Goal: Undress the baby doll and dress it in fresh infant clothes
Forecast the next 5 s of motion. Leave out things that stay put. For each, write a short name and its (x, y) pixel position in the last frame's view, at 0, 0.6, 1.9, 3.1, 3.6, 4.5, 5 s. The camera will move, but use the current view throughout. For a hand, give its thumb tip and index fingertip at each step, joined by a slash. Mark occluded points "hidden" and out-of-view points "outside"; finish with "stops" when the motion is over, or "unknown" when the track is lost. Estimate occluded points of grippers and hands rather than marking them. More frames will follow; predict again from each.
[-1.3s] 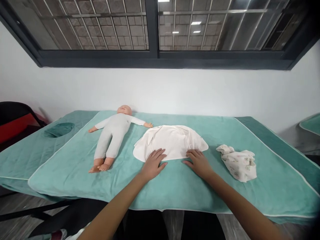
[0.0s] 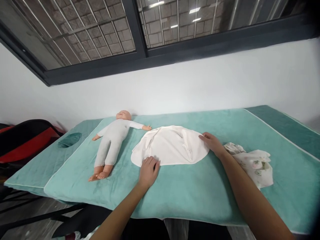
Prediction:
white printed long-sleeved baby shirt: (170, 145) (171, 143) (170, 144) (167, 146) (167, 146) (164, 147) (164, 147)
left hand: (158, 162)/(157, 167) (158, 162)/(157, 167) (158, 162)/(157, 167) (130, 145)/(130, 146) (126, 141)/(126, 138) (162, 167)/(166, 160) (160, 167)/(164, 166)
right hand: (199, 136)/(202, 140) (210, 125)/(212, 126) (212, 130)/(215, 123) (200, 135)/(198, 132) (202, 134)/(201, 131) (191, 157)/(192, 145) (203, 153)/(200, 154)

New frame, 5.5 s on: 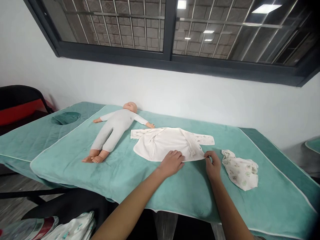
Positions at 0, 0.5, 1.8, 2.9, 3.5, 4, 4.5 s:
left hand: (183, 164)/(183, 160) (194, 165)/(191, 164) (192, 153)/(194, 150) (146, 156)/(144, 152) (148, 159)/(149, 156) (151, 158)/(152, 154) (151, 158)/(153, 159)
right hand: (207, 157)/(205, 158) (200, 145)/(199, 146) (186, 132)/(186, 129) (161, 143)/(159, 140) (159, 132)/(157, 133) (157, 132)/(155, 128) (153, 134)/(154, 128)

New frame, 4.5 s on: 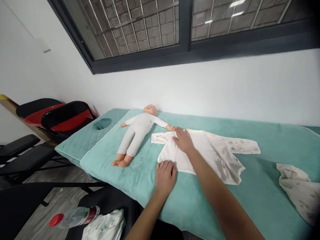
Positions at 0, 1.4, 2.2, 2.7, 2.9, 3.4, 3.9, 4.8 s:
baby doll with white cloth body: (141, 125) (151, 125) (206, 147) (208, 150) (207, 148) (207, 148) (207, 147) (198, 146)
white printed long-sleeved baby shirt: (201, 153) (191, 154) (191, 154) (188, 155) (186, 154) (185, 151) (186, 151) (181, 147)
left hand: (173, 166)/(175, 167) (143, 129)/(149, 129) (191, 147)/(191, 145) (177, 135)/(174, 136) (173, 129)/(170, 131) (167, 125)/(164, 125) (180, 128)/(178, 127) (180, 126)/(180, 119)
right hand: (174, 138)/(174, 130) (160, 107)/(158, 112) (207, 126)/(210, 121) (174, 142)/(179, 136) (173, 140)/(179, 136) (176, 134)/(182, 133) (181, 133)/(182, 134) (207, 139)/(205, 138)

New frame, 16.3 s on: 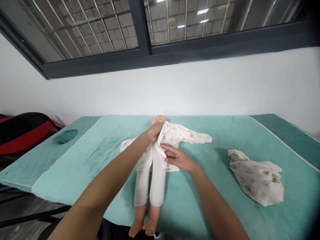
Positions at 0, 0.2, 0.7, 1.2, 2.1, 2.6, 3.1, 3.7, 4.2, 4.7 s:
baby doll with white cloth body: (155, 155) (155, 155) (155, 155) (155, 155) (164, 152) stops
white printed long-sleeved baby shirt: (166, 143) (161, 147) (162, 147) (159, 145) (165, 144) stops
left hand: (171, 121)/(174, 127) (171, 135)/(170, 125) (150, 134)/(155, 130) (144, 149)/(142, 155) (150, 148)/(152, 149) (139, 154)/(142, 151) (141, 152)/(143, 149) (140, 151)/(139, 143) (141, 150)/(132, 142) (140, 151)/(131, 144)
right hand: (166, 160)/(160, 145) (165, 166)/(156, 152) (164, 162)/(164, 162) (161, 169)/(169, 171) (176, 152)/(176, 146) (187, 167)/(186, 162) (205, 143)/(207, 145) (210, 131)/(211, 131) (200, 136)/(199, 130) (201, 142)/(206, 135)

